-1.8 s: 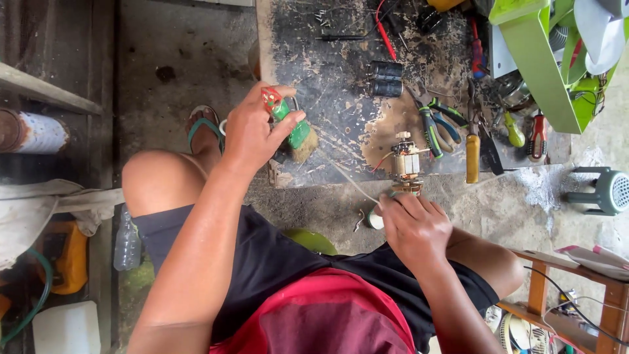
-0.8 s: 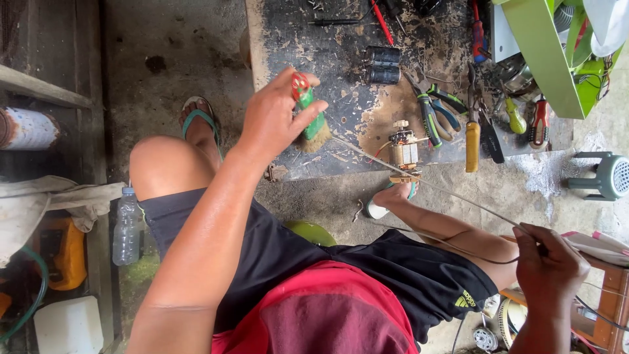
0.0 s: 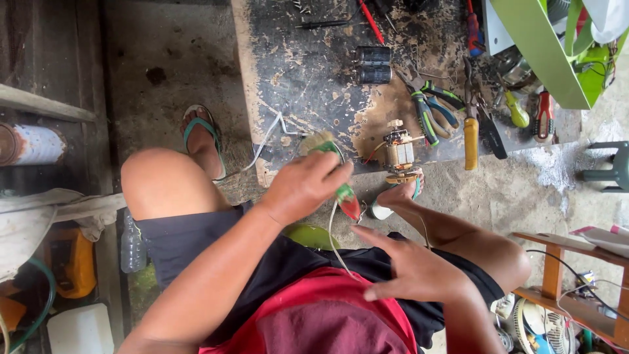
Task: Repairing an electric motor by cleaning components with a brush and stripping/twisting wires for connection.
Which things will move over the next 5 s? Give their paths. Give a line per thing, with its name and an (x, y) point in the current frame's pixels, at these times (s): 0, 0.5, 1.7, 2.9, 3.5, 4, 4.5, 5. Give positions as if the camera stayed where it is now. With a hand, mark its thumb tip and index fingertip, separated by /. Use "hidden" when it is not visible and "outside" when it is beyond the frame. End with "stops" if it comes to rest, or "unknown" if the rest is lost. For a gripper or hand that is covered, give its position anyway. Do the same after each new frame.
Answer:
green paintbrush with red tip: (332, 167) (335, 167) (315, 95) stops
white power cord: (341, 261) (354, 232) (326, 144) (319, 148) (315, 151) (316, 150) (320, 146) (323, 169)
left hand: (340, 174)/(347, 165) (337, 162)/(347, 152) (305, 146)/(306, 146) (318, 152)/(313, 153) (315, 158)/(315, 153) (310, 154)/(310, 148) (318, 151)/(321, 143) (323, 172)/(326, 167)
right hand: (359, 285)/(354, 221) (338, 167)/(341, 149) (337, 165)/(337, 157) (324, 151)/(322, 146) (327, 151)/(323, 148) (327, 151)/(322, 148) (325, 152)/(322, 145) (329, 170)/(327, 167)

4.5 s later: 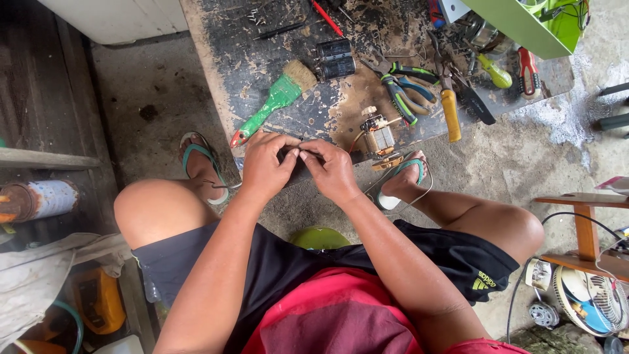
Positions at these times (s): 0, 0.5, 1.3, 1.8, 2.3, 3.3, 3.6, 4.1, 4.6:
white power cord: (297, 148) (303, 170) (335, 207) (531, 193) (529, 199) (524, 210) (516, 202) (391, 215) (358, 213)
left hand: (296, 153)/(298, 145) (304, 173)/(306, 168) (295, 209)/(288, 204) (252, 198)/(253, 198) (301, 144)/(297, 140) (337, 96)/(332, 84) (352, 198)/(355, 193) (375, 210)/(390, 189) (356, 219)/(372, 208)
right hand: (303, 154)/(298, 147) (309, 170)/(306, 167) (376, 202)/(372, 201) (593, 201)/(597, 209) unknown

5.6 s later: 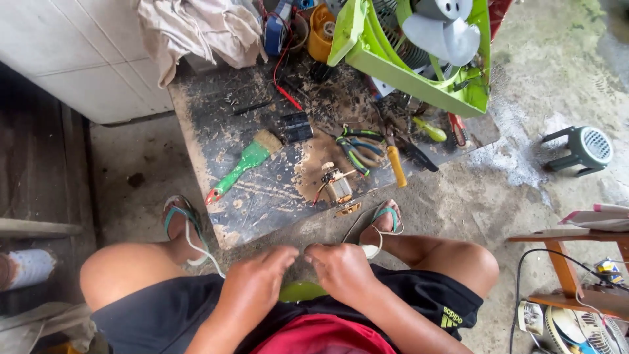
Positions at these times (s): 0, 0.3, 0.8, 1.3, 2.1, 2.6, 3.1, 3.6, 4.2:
white power cord: (218, 267) (287, 274) (290, 269) (291, 296) (273, 267) (269, 259) (282, 256) (269, 240) (240, 216)
left hand: (278, 267)/(293, 255) (271, 270)/(269, 274) (279, 273)/(277, 279) (273, 308)/(275, 307) (254, 274)/(254, 278) (254, 251)/(262, 249) (264, 263)/(270, 262) (220, 233)/(224, 230) (14, 236)/(34, 235)
right hand: (319, 263)/(309, 261) (293, 281)/(309, 294) (292, 273)/(307, 287) (292, 296)/(305, 299) (292, 279)/(295, 285) (281, 273)/(276, 274) (298, 255)/(293, 258) (302, 255)/(300, 262) (331, 237)/(335, 241)

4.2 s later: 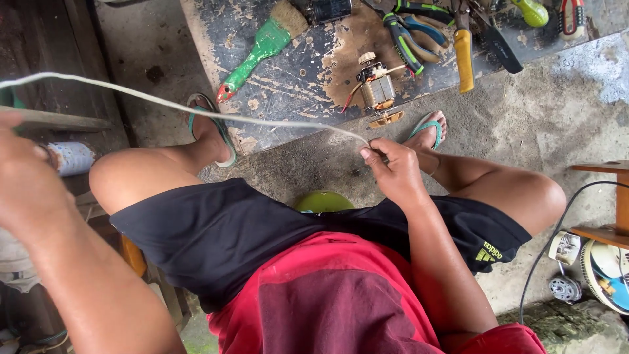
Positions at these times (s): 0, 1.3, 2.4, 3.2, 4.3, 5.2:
white power cord: (255, 121) (281, 201) (304, 141) (306, 166) (309, 173) (317, 157)
yellow-handled tin snips: (463, 28) (463, 28) (463, 28) (463, 28) (475, 39) (344, 160)
left hand: (9, 126)/(32, 126) (218, 120)/(206, 83) (298, 143)/(288, 97) (299, 124)/(298, 115) (300, 123)/(300, 121) (311, 133)/(310, 135)
right hand: (362, 152)/(366, 157) (334, 200)/(318, 189) (315, 158)/(306, 156) (391, 44)/(407, 36) (458, 74)/(500, 23) (352, 194)/(358, 144)

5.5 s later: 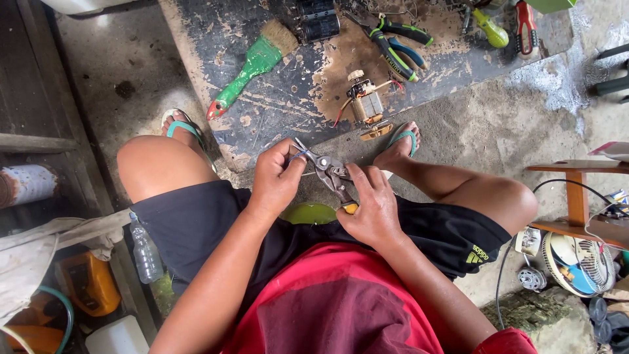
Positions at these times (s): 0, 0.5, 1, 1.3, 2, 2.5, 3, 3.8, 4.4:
yellow-handled tin snips: (336, 177) (334, 187) (341, 182) (350, 172) (329, 172) (328, 173) (328, 186) (328, 191) (402, 148)
left hand: (300, 156)/(301, 162) (299, 165)/(303, 168) (287, 152)/(288, 146) (281, 144)/(288, 145) (298, 159)/(293, 159) (298, 161)/(300, 165) (300, 166)/(304, 167) (300, 168)/(305, 170) (274, 147)/(285, 146)
right hand: (348, 210)/(348, 165) (344, 219)/(330, 180) (345, 217)/(342, 175) (354, 208)/(354, 160) (344, 205)/(345, 155) (345, 208)/(343, 162) (338, 217)/(322, 176) (335, 224)/(322, 187) (386, 179)/(400, 137)

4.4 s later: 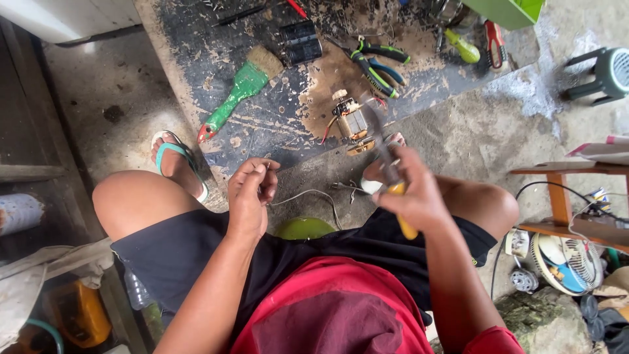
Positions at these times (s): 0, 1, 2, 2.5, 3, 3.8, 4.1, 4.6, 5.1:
white power cord: (305, 193) (318, 192) (356, 184) (371, 172) (370, 173) (374, 173) (372, 174) stops
yellow-handled tin snips: (387, 162) (419, 75) stops
small electric motor: (351, 120) (351, 120) (357, 113) (363, 106) (360, 108) (364, 106) stops
left hand: (265, 167)/(275, 166) (303, 168)/(307, 174) (372, 131)/(370, 125) (389, 124)/(384, 119) (381, 126)/(375, 119) (381, 130)/(375, 123) (383, 125)/(379, 118) (384, 123)/(381, 114) (389, 124)/(386, 117)
right hand: (374, 192)/(385, 151) (392, 114)/(391, 99) (396, 105)/(398, 104) (390, 123)/(391, 117) (382, 127)/(383, 121) (390, 121)/(391, 120) stops

